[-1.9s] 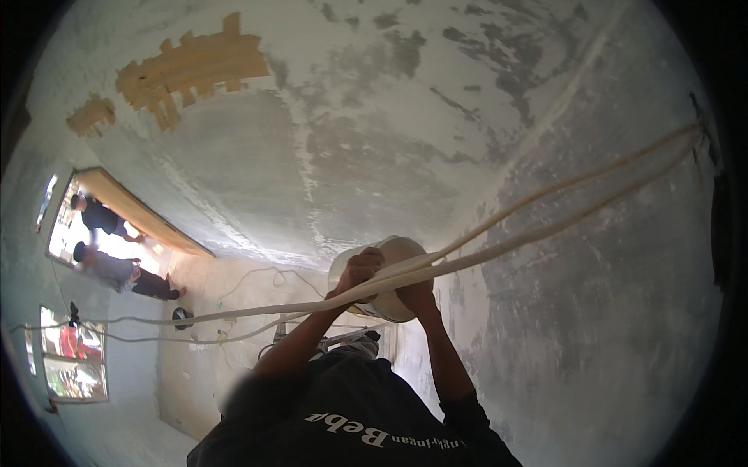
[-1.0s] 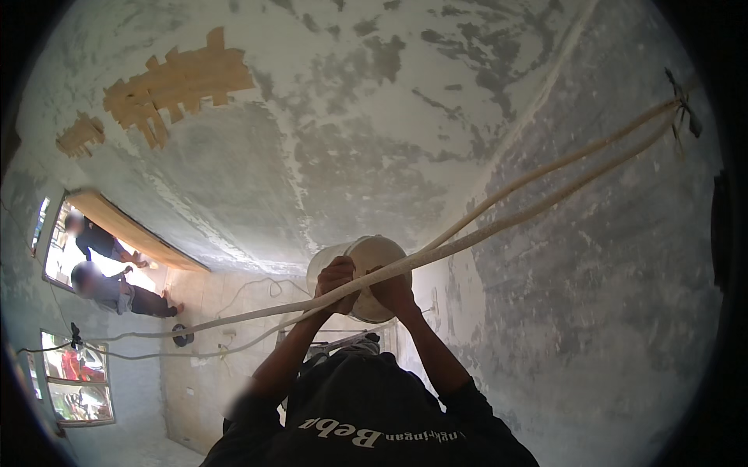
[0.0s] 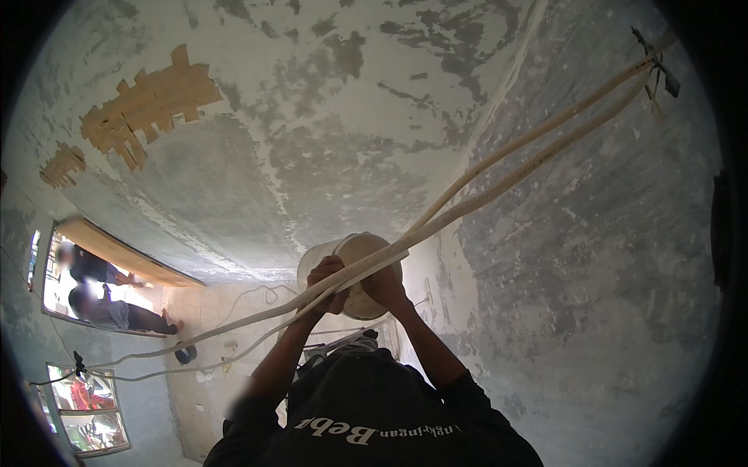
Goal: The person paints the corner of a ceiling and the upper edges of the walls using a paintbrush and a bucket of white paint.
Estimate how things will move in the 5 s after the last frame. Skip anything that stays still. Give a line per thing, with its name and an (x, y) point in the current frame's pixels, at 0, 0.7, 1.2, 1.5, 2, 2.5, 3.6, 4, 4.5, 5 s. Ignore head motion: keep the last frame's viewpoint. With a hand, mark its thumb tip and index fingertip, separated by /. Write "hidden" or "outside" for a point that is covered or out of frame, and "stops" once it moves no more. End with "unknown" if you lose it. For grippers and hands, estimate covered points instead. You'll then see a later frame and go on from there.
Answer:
white Avitex paint bucket: (355, 273) (355, 273) (359, 268) (365, 265) (362, 238) (370, 210) (350, 119) (352, 111) (367, 103) (371, 101)
paintbrush with red-tipped handle: hidden hidden hidden hidden (411, 265) (426, 247) (470, 246) (472, 242) (500, 214) (556, 141)
left hand: (349, 281)/(346, 284) (349, 280)/(343, 286) (351, 275)/(347, 281) (354, 274)/(347, 277) (339, 242)/(333, 246) (347, 196)/(340, 211) (334, 63)/(327, 85) (330, 47)/(326, 69) (346, 31)/(335, 48) (343, 36)/(335, 54)
right hand: (360, 270)/(364, 264) (357, 276)/(357, 268) (350, 279)/(351, 273) (358, 272)/(359, 272) (424, 248)/(410, 250) (453, 255)/(446, 253) (487, 262)/(481, 256) (492, 258)/(486, 253) (524, 230)/(520, 224) (574, 136)/(569, 136)

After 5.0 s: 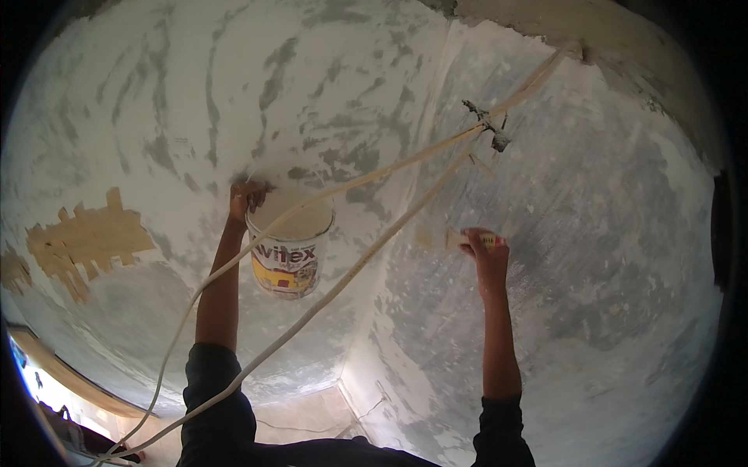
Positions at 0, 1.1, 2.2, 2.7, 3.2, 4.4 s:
paintbrush with red-tipped handle: (456, 241) (447, 108) (439, 163) (464, 66) (464, 114) (416, 142)
right hand: (471, 231)/(467, 231) (439, 103)/(443, 104) (419, 184)/(421, 179) (460, 64)/(463, 62) (452, 131)/(449, 120) (414, 146)/(411, 145)

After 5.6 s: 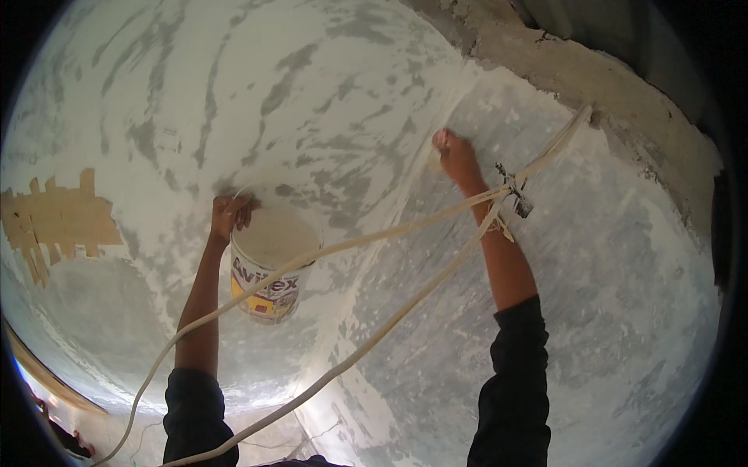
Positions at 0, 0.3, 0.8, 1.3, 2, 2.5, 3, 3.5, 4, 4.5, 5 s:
white Avitex paint bucket: (271, 263) (270, 265) (271, 264) (273, 263) (271, 264) (269, 259) (295, 327) (296, 400) (276, 417) stops
paintbrush with red-tipped handle: (438, 149) (486, 80) (427, 136) (472, 90) (471, 57) (395, 181) (418, 326) (362, 388) hidden hidden hidden
left hand: (248, 196)/(237, 221) (246, 196)/(235, 221) (246, 196)/(236, 223) (248, 198)/(240, 222) (246, 197)/(239, 223) (245, 193)/(248, 208) (274, 270)/(275, 290) (288, 373)/(286, 368) (282, 409)/(278, 403) (269, 422)/(267, 426) (271, 428)/(273, 430)
right hand: (440, 140)/(439, 138) (470, 89)/(466, 83) (426, 134)/(426, 137) (461, 104)/(454, 95) (479, 61)/(471, 53) (396, 185)/(394, 182) (446, 335)/(444, 323) (383, 384)/(381, 380) (309, 406)/(307, 403) (281, 416)/(281, 415) (277, 424)/(277, 422)

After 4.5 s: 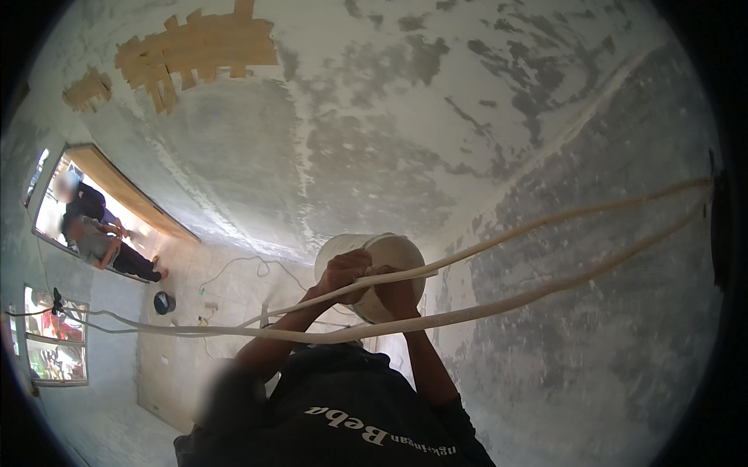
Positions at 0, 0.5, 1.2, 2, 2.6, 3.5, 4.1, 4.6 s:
white Avitex paint bucket: (374, 276) (380, 279) (386, 256) (405, 248) (409, 258) (416, 275) (421, 271) (422, 270)
paintbrush with red-tipped handle: hidden hidden (413, 287) (460, 287) (478, 297) (488, 309) (488, 315) (484, 314)
left hand: (373, 275)/(367, 279) (370, 283)/(371, 285) (360, 244)/(355, 251) (383, 226)/(377, 233) (388, 230)/(387, 236) (399, 248)/(393, 256) (407, 243)/(402, 247) (414, 250)/(397, 254)
right hand: (379, 280)/(380, 279) (371, 286)/(372, 284) (445, 288)/(433, 284) (481, 302)/(478, 301) (497, 315)/(488, 308) (500, 325)/(492, 317) (498, 330)/(490, 322) (495, 331)/(486, 323)

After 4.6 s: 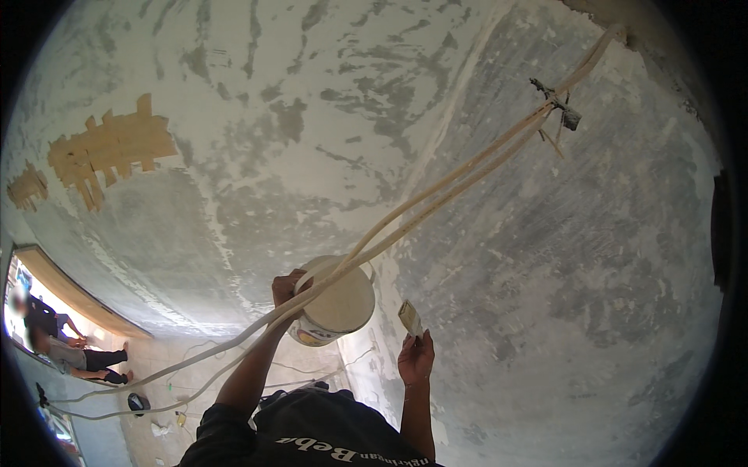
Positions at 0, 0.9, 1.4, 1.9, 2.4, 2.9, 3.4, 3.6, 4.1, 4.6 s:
white Avitex paint bucket: (332, 300) (326, 280) (326, 253) (336, 198) (328, 171) stops
paintbrush with red-tipped handle: (411, 321) (410, 322) (418, 317) (475, 191) (461, 149) (462, 135) (436, 159) (414, 172) (458, 97) (417, 180)
left hand: (318, 285)/(306, 293) (298, 261)/(298, 271) (305, 213)/(303, 226) (323, 134)/(313, 158) (318, 110)/(308, 131) (306, 112)/(298, 132) stops
right hand: (428, 332)/(416, 328) (426, 334)/(414, 329) (433, 329)/(425, 325) (488, 190)/(488, 190) (447, 162)/(445, 163) (458, 127)/(460, 125) (432, 160)/(433, 158) (412, 175)/(414, 174) (448, 106)/(450, 102) (411, 183)/(411, 180)

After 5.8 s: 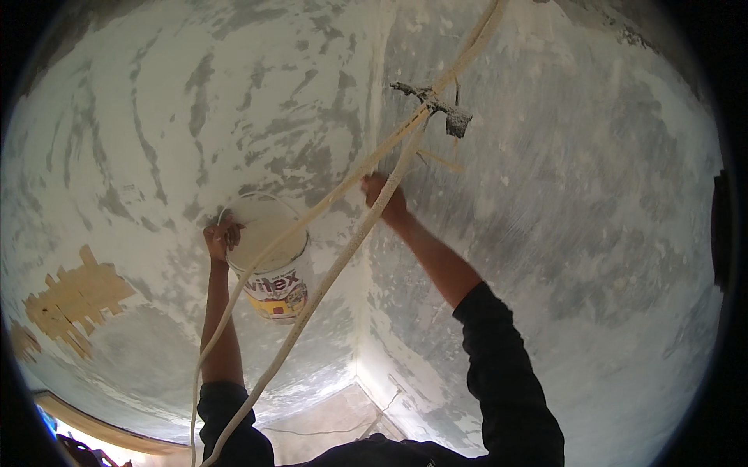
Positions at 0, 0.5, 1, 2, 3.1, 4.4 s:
white Avitex paint bucket: (270, 262) (272, 266) (273, 264) (273, 265) (270, 268) (377, 393)
paintbrush with red-tipped handle: (369, 183) (378, 27) (349, 67) (364, 103) (382, 376) (421, 417)
left hand: (228, 216)/(227, 239) (226, 218)/(229, 240) (227, 219)/(228, 244) (229, 218)/(231, 241) (226, 219)/(233, 238) (364, 388)/(352, 395)
right hand: (365, 186)/(367, 185) (361, 44)/(369, 38) (349, 77)/(347, 73) (353, 122)/(352, 115) (400, 373)/(398, 374) (439, 423)/(435, 419)

